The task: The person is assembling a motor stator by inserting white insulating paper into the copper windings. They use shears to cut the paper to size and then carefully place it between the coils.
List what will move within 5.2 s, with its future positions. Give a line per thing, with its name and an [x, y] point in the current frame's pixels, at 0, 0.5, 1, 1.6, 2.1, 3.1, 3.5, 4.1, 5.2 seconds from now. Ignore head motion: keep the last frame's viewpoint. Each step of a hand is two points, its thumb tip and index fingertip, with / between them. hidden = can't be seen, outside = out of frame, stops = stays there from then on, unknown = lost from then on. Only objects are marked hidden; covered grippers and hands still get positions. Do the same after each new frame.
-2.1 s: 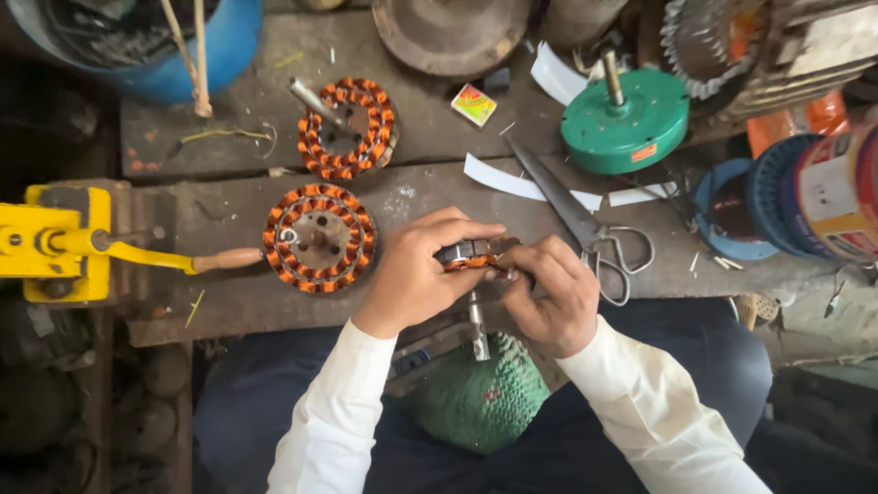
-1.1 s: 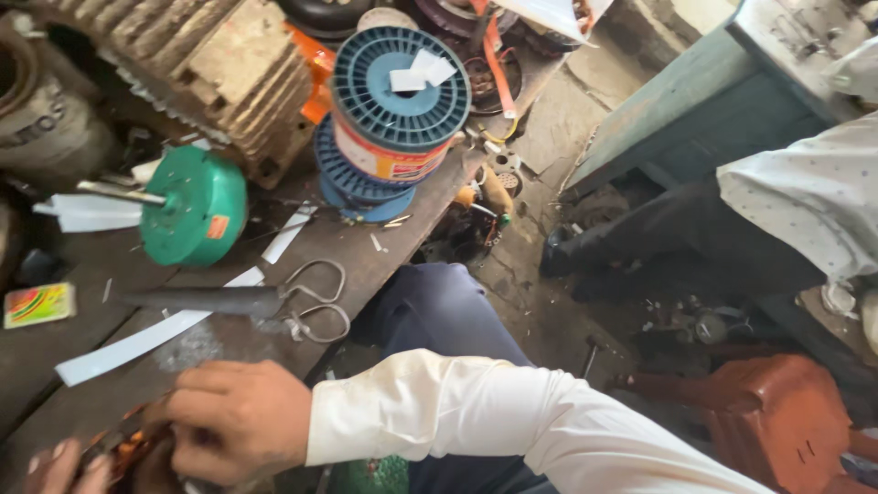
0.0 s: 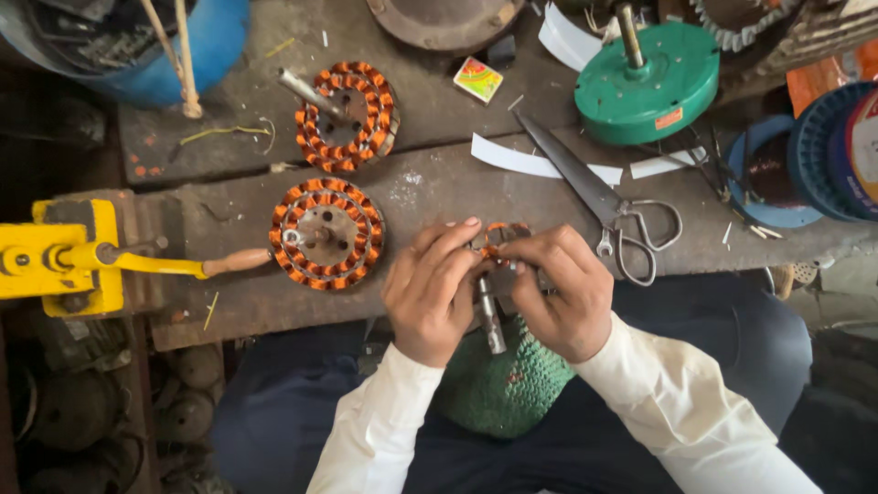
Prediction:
small white paper piece: [512, 265] [511, 267] [506, 276] [510, 275] [506, 268] [504, 266] [505, 265] [501, 253] [495, 258]
left hand: [478, 253]/[470, 249] [482, 270]/[479, 264] [485, 275]/[477, 271] [493, 279]/[483, 279] [499, 276]/[488, 280] [502, 278]/[486, 270] [502, 280]/[487, 269] [493, 270]/[478, 271] [498, 264]/[468, 261]
right hand: [525, 262]/[510, 245] [520, 277]/[520, 267] [521, 281]/[513, 274] [522, 283]/[519, 271] [521, 280]/[514, 266] [521, 289]/[506, 266] [522, 288]/[506, 265] [518, 272]/[505, 254] [510, 267]/[520, 241]

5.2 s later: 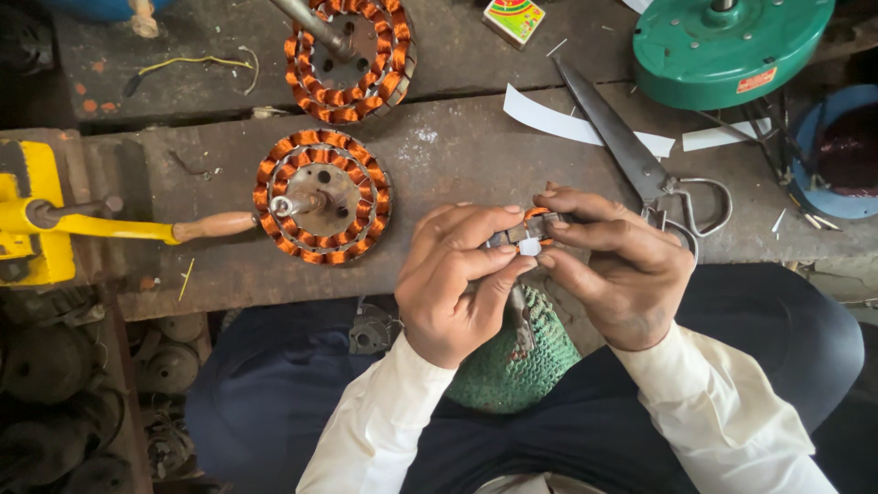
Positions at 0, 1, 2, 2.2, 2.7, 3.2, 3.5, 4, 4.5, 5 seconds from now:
copper-wound stator with shaft: [519, 233] [518, 231] [530, 226] [534, 220] [547, 225] [548, 221] [554, 222] [562, 253] [515, 203] [543, 259]
large metal shears: [641, 169] [641, 169] [641, 169] [641, 169] [641, 169] [641, 169] [641, 169] [641, 169] [641, 169] [664, 168]
small white paper piece: [528, 247] [527, 245] [534, 238] [536, 228] [548, 212] [543, 205] [550, 205] [622, 173] [573, 205] [573, 205]
left hand: [534, 257]/[501, 252] [533, 254]/[497, 252] [517, 242]/[514, 241] [520, 235]/[521, 236] [514, 233]/[518, 230] [512, 223]/[513, 222] [516, 227]/[524, 223] [528, 228]/[518, 219] [435, 167]/[438, 124] [430, 166]/[440, 109]
right hand: [540, 256]/[557, 228] [539, 253]/[553, 234] [561, 253]/[552, 230] [555, 242]/[559, 223] [553, 237]/[565, 218] [561, 237]/[561, 212] [552, 227]/[566, 212] [635, 189]/[649, 186] [601, 198]/[600, 175] [692, 215]/[713, 157]

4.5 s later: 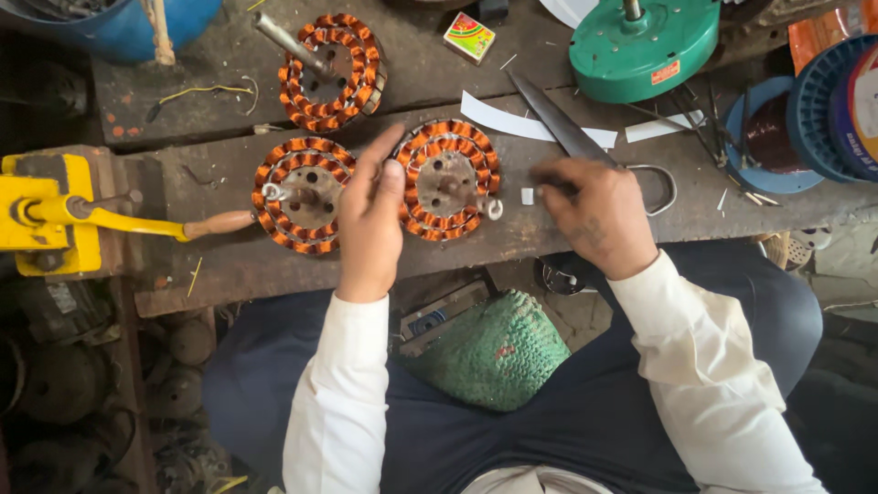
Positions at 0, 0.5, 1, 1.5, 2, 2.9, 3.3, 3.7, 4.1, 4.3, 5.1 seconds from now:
copper-wound stator with shaft: [447, 176] [452, 200] stops
large metal shears: [584, 151] [596, 161] [628, 191] [619, 224] [540, 238] [554, 220] [547, 228] [545, 229] [555, 224] [557, 227] [545, 229]
long white paper strip: [531, 129] [531, 129] [526, 126] [559, 61] [632, 43] [542, 172] stops
small white paper slip: hidden hidden hidden hidden hidden [485, 100] [504, 102] [500, 107] [485, 133] [472, 107] [497, 113]
left hand: [394, 165]/[398, 134] [379, 153]/[392, 116] [458, 116]/[428, 78] [463, 47]/[453, 32] [479, 110]/[478, 89] [476, 106]/[478, 79] [487, 113]/[486, 93] [484, 114]/[485, 96] [468, 112]/[470, 89] [475, 120]/[468, 70] [485, 121]/[486, 104]
right hand: [544, 188]/[540, 169] [627, 199]/[634, 147] [643, 240]/[646, 161] [652, 296]/[584, 230] [533, 325]/[523, 246] [548, 304]/[534, 237] [541, 317]/[527, 242] [528, 311]/[522, 237] [547, 303]/[537, 238] [553, 310]/[537, 239] [538, 315]/[526, 238]

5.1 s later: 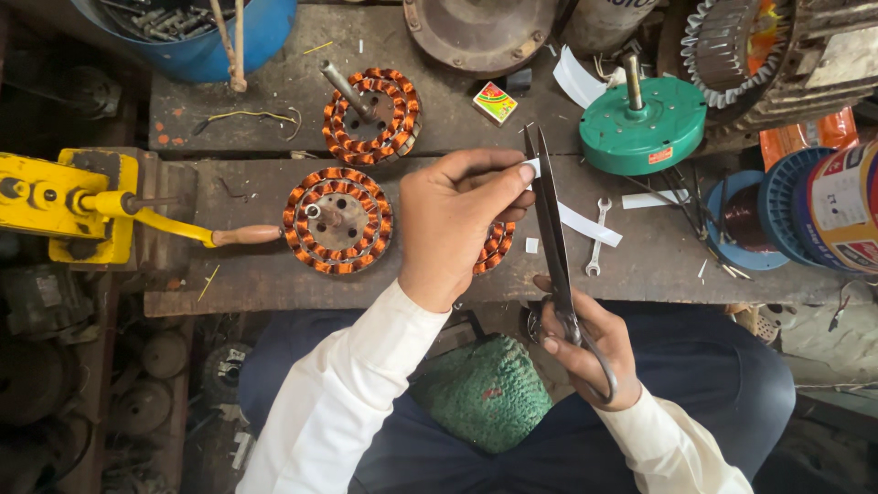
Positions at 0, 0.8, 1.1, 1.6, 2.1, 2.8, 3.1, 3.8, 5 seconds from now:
large metal shears: [557, 269] [581, 228] [582, 198] [568, 180] stops
small white paper slip: [531, 167] [501, 170] [454, 201] [524, 221] [536, 231] [506, 229] [540, 234] [509, 222] [532, 232]
left hand: [522, 172]/[522, 160] [491, 179]/[484, 164] [456, 209]/[466, 176] [510, 229]/[508, 214] [519, 231]/[525, 220] [492, 230]/[493, 220] [499, 238]/[498, 217] [501, 221]/[504, 215] [504, 230]/[509, 215]
right hand: [544, 347]/[537, 278] [579, 284]/[609, 243] [596, 240]/[610, 208] [531, 225]/[536, 207] [541, 232]/[545, 226] [515, 244]/[519, 233] [532, 245]/[541, 232] [518, 239]/[523, 220] [539, 238]/[553, 226]

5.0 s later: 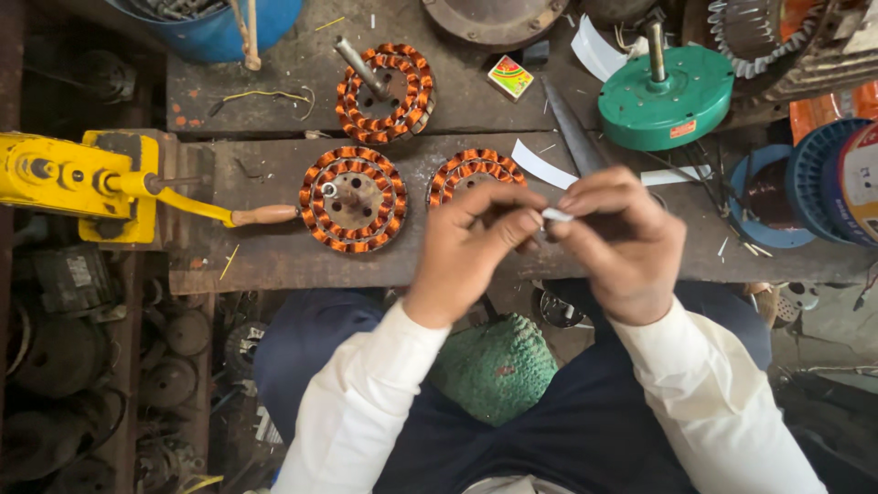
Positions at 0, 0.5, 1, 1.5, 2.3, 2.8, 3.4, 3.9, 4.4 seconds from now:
copper-wound stator with shaft: [477, 189] [485, 201] [520, 241] [522, 222] [497, 216] [508, 214] [508, 219] stops
small white paper slip: [556, 215] [606, 164] [552, 196] hidden hidden hidden [530, 226] [524, 233] [523, 228]
left hand: [525, 212]/[531, 197] [480, 174]/[454, 131] [523, 258]/[542, 197] [543, 263]/[516, 193] [514, 229]/[518, 187] [510, 223]/[509, 212] [507, 228]/[497, 220] [506, 231]/[505, 227] [512, 230]/[508, 227]
right hand: [563, 222]/[578, 209] [616, 173]/[616, 154] [560, 202]/[558, 189] [549, 220]/[549, 211] [537, 242]/[530, 219] [544, 236]/[534, 217] [541, 234]/[550, 221] [533, 244]/[534, 231] [534, 239]/[532, 229]

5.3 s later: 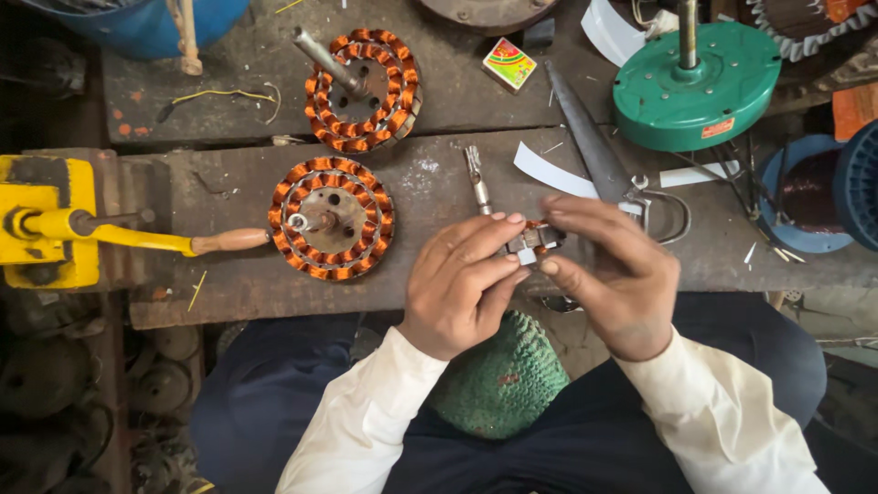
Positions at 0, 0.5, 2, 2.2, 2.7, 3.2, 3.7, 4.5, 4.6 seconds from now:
copper-wound stator with shaft: [510, 244] [506, 242] [501, 245] [498, 246] [492, 244] [499, 263] [506, 275] [503, 226] [503, 231]
small white paper slip: [525, 255] [521, 253] [513, 242] [513, 243] [508, 239] hidden hidden hidden hidden
left hand: [525, 264]/[507, 257] [523, 258]/[498, 257] [499, 259]/[500, 225] [500, 261]/[500, 227] [497, 256]/[494, 224] [512, 299]/[493, 238] [517, 322]/[503, 269] [512, 247]/[507, 193] [518, 248]/[515, 201]
right hand: [541, 268]/[555, 222] [535, 261]/[542, 228] [526, 242]/[536, 239] [522, 241]/[539, 239] [527, 243]/[534, 240] [533, 281]/[544, 238] [550, 305]/[561, 272] [533, 234]/[547, 225] [533, 234]/[552, 224]

